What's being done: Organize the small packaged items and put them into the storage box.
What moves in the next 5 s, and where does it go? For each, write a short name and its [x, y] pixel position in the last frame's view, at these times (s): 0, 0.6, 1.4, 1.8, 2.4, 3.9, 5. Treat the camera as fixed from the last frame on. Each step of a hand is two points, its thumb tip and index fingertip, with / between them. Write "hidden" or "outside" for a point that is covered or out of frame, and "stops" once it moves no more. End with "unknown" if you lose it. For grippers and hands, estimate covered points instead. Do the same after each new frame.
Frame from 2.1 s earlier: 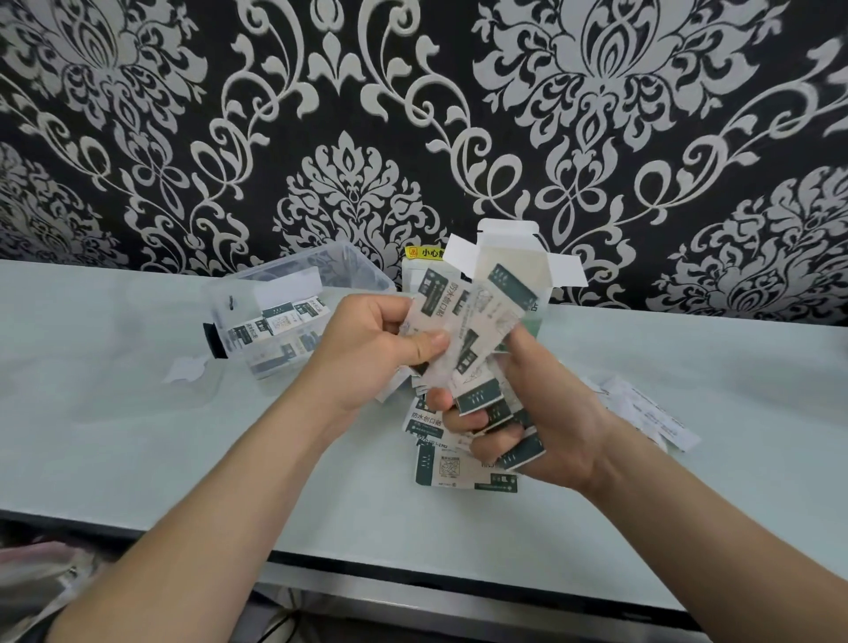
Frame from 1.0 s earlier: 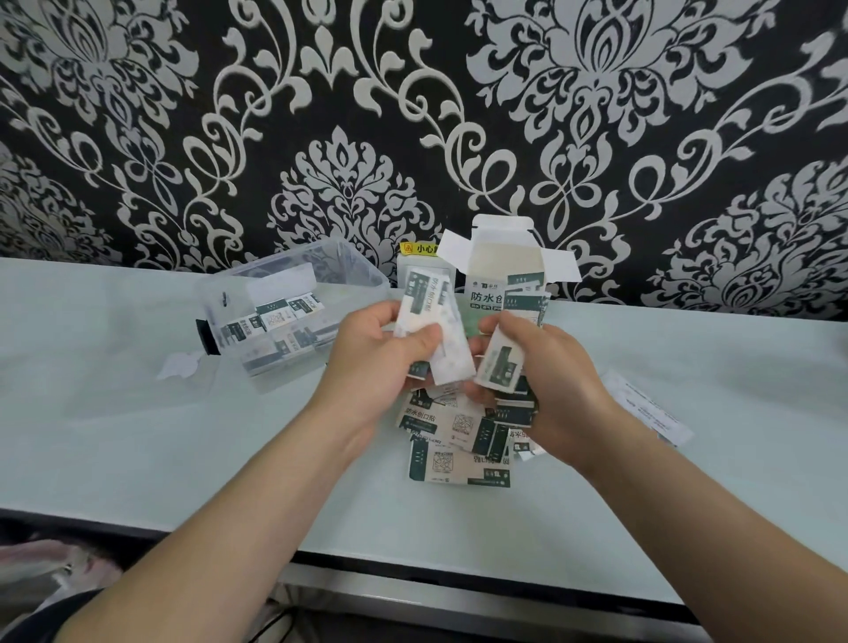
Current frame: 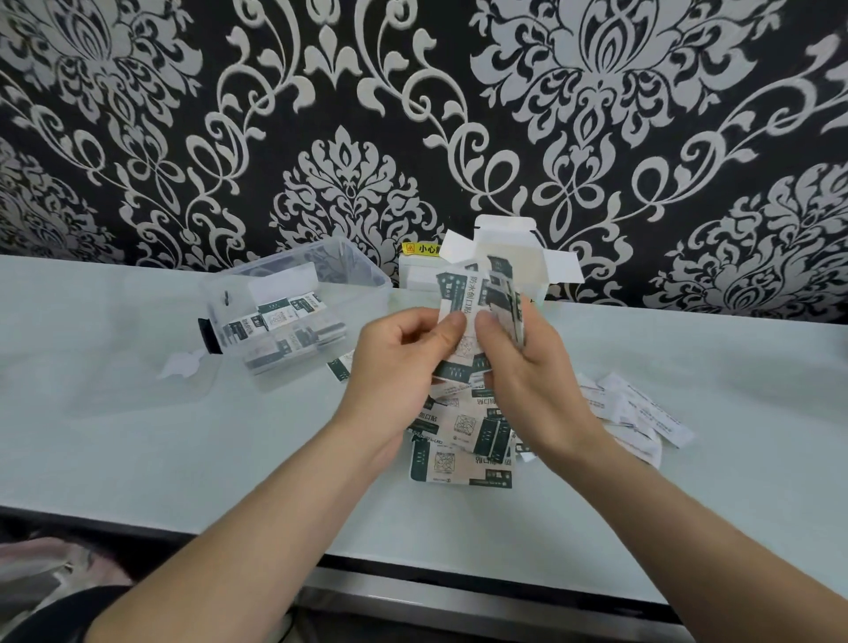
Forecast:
stack of green-and-white wrapped bandages: [480, 325] [501, 378] [479, 359] [491, 348] [497, 376] [507, 340] [480, 371]
left hand: [461, 314]/[475, 324] [543, 485]/[553, 293] [492, 431]/[521, 331] [472, 412]/[475, 307] [445, 441]/[457, 403] [421, 414]/[400, 421] [495, 447]/[525, 339]
right hand: [474, 307]/[457, 316] [447, 341]/[429, 318] [447, 387]/[453, 378] [464, 358]/[458, 373] [474, 423]/[491, 397] [473, 312]/[472, 342] [451, 391]/[444, 384]

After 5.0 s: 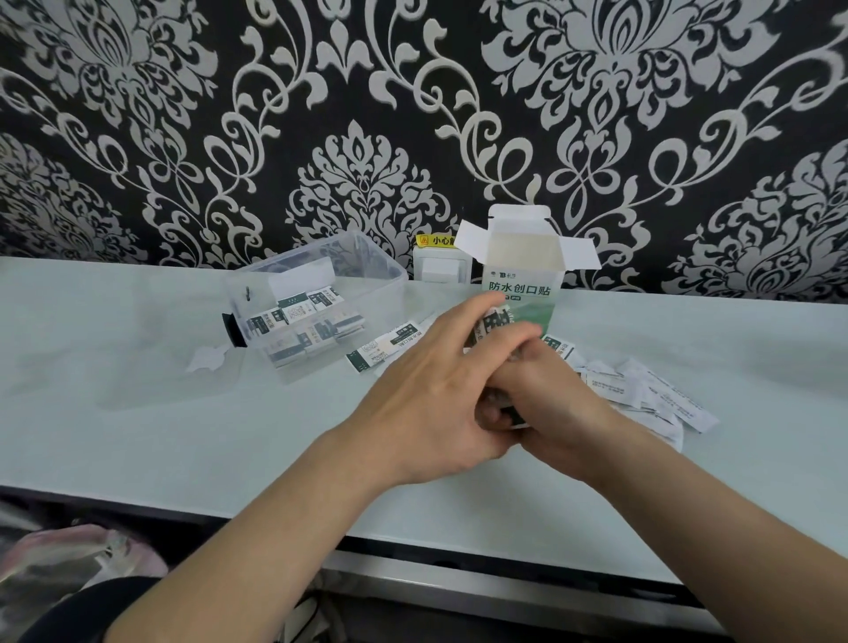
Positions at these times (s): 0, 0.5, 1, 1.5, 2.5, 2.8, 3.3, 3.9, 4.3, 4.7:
stack of green-and-white wrapped bandages: [498, 358] [463, 370] [450, 355] [439, 385] [397, 317] [369, 297] [316, 266] [328, 321] [324, 318] [333, 314]
clear plastic storage box: [313, 301] [313, 301] [313, 301] [313, 301] [313, 301] [313, 301] [313, 301] [297, 314] [301, 315] [304, 317]
left hand: [515, 432]/[543, 325] [521, 347]/[513, 355] [470, 303]/[460, 326] [440, 315]/[411, 354] [446, 392]/[424, 237] [423, 363]/[396, 210] [274, 307]/[315, 304] [287, 326]/[323, 329] [289, 328]/[316, 340] [275, 321]/[307, 318]
right hand: [470, 378]/[463, 371] [460, 429]/[480, 395] [458, 369]/[433, 372] [433, 381]/[440, 384] [380, 330]/[375, 313] [355, 305]/[350, 307] [340, 285]/[333, 265] [334, 308]/[328, 301] [342, 322]/[334, 308] [348, 318]/[345, 305]

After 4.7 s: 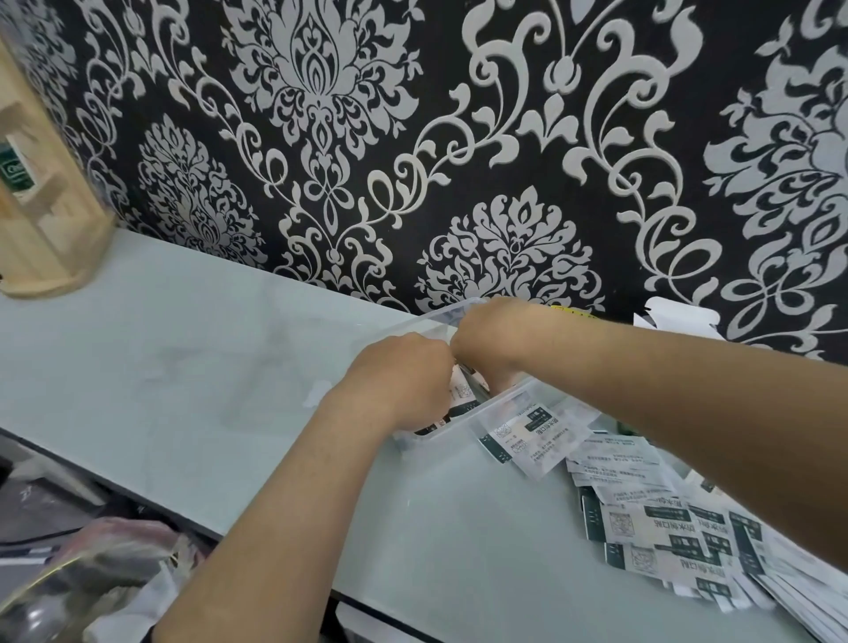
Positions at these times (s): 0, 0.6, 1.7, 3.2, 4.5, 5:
stack of green-and-white wrapped bandages: hidden hidden hidden [725, 455] [699, 460] [762, 488]
left hand: [422, 378]/[442, 376] [421, 382]/[445, 387] [430, 348]/[459, 360] [722, 458]/[726, 442] [689, 432]/[652, 430] [683, 523]/[668, 476]
right hand: [485, 386]/[479, 369] [494, 364]/[486, 364] [464, 334]/[473, 347] [714, 436]/[667, 424] [688, 443]/[644, 428] [735, 459]/[704, 449]

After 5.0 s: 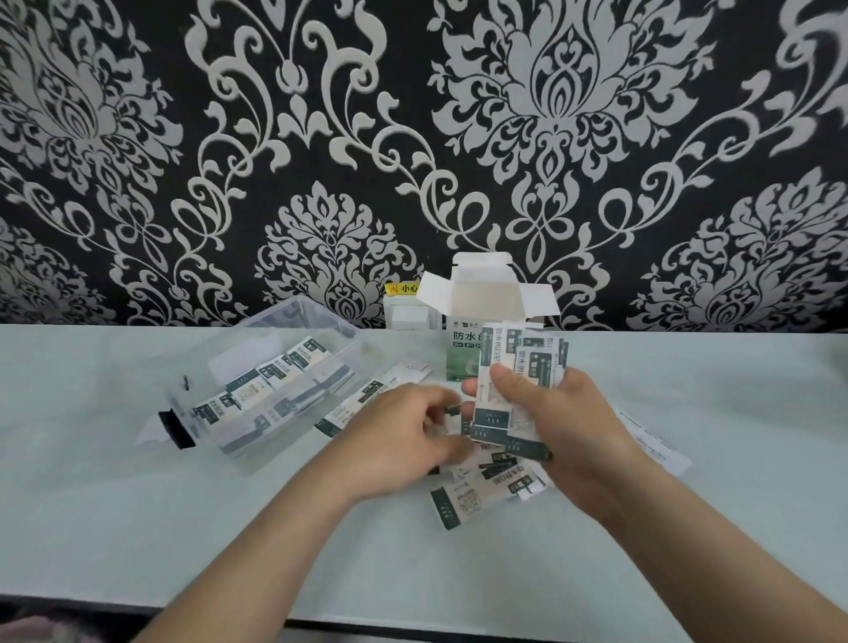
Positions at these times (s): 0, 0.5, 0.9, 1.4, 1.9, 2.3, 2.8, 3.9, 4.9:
stack of green-and-white wrapped bandages: [517, 387] [545, 395] [486, 399] [459, 404] [446, 387] [470, 403] [451, 402] [415, 454] [383, 418]
left hand: [475, 438]/[470, 403] [433, 391]/[426, 408] [490, 401]/[466, 368] [463, 392]/[475, 381] [448, 355]/[453, 345] [484, 383]/[451, 295] [481, 464]/[480, 354] [413, 370]/[381, 397] [448, 491]/[441, 372]
right hand: [490, 370]/[474, 369] [521, 371]/[504, 370] [487, 364]/[449, 378] [454, 364]/[420, 376] [475, 353]/[419, 368] [449, 365]/[416, 370] [425, 430]/[417, 431] [379, 451]/[408, 438] [380, 416]/[364, 403]

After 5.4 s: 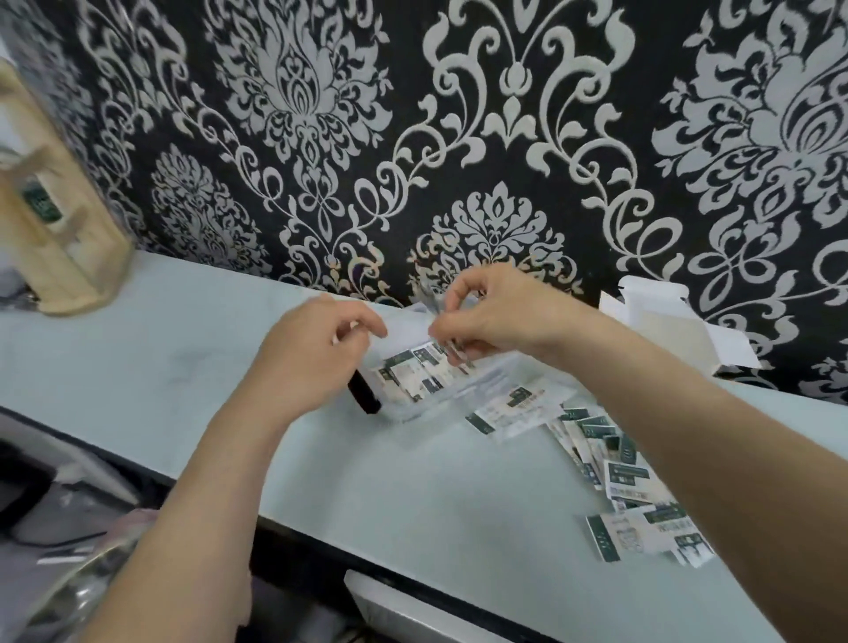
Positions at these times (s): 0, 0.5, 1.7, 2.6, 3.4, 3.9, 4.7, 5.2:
stack of green-and-white wrapped bandages: [441, 322] [382, 376] [412, 386] stops
stack of green-and-white wrapped bandages: hidden hidden hidden [659, 461] [668, 444] [683, 443] [753, 427] [736, 412]
left hand: [366, 324]/[394, 327] [355, 346]/[373, 358] [435, 359]/[410, 401] [682, 506]/[653, 441] [631, 434]/[685, 428] [666, 400]/[658, 403] [635, 330]/[641, 318] [742, 437]/[705, 438]
right hand: [431, 333]/[442, 319] [392, 382]/[385, 380] [500, 329]/[469, 345] [672, 462]/[666, 462] [676, 455]/[695, 444] [690, 414]/[658, 418] [746, 415]/[727, 427] [750, 380]/[690, 403]

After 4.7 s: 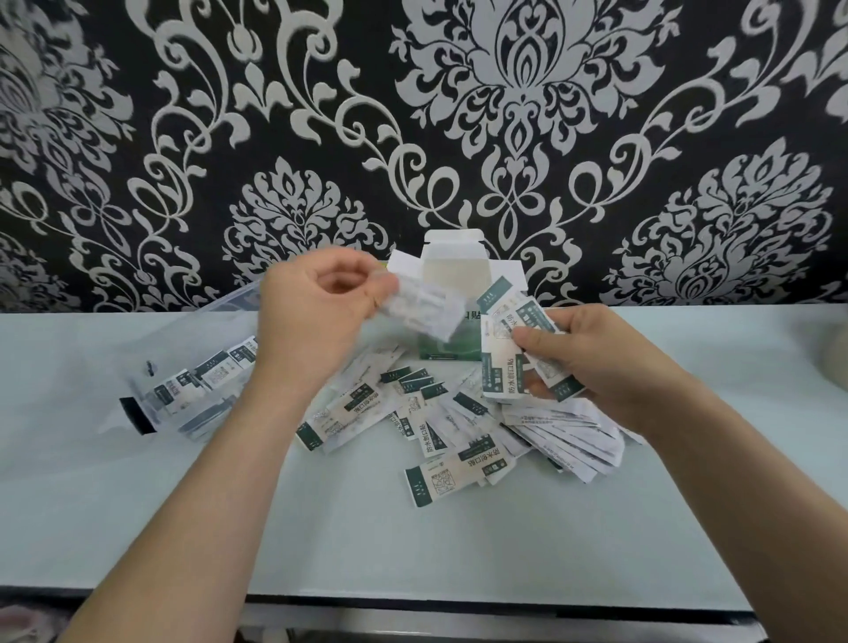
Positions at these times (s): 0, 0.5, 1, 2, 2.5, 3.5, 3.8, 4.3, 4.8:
stack of green-and-white wrapped bandages: [519, 345] [488, 335] [467, 353] [556, 375] [575, 372] [463, 330] [446, 329] [453, 356] [448, 393]
left hand: [390, 280]/[388, 267] [490, 356]/[472, 366] [460, 343]/[456, 298] [518, 357]/[527, 307] [564, 444]/[534, 398] [451, 339]/[452, 314] [415, 332]/[425, 317] [439, 343]/[448, 371] [477, 481]/[486, 329]
right hand: [512, 335]/[502, 350] [493, 303]/[455, 337] [470, 339]/[439, 366] [529, 362]/[500, 375] [586, 389]/[572, 396] [457, 315]/[441, 329] [433, 326]/[431, 314] [417, 318]/[407, 342] [409, 392]/[383, 386]

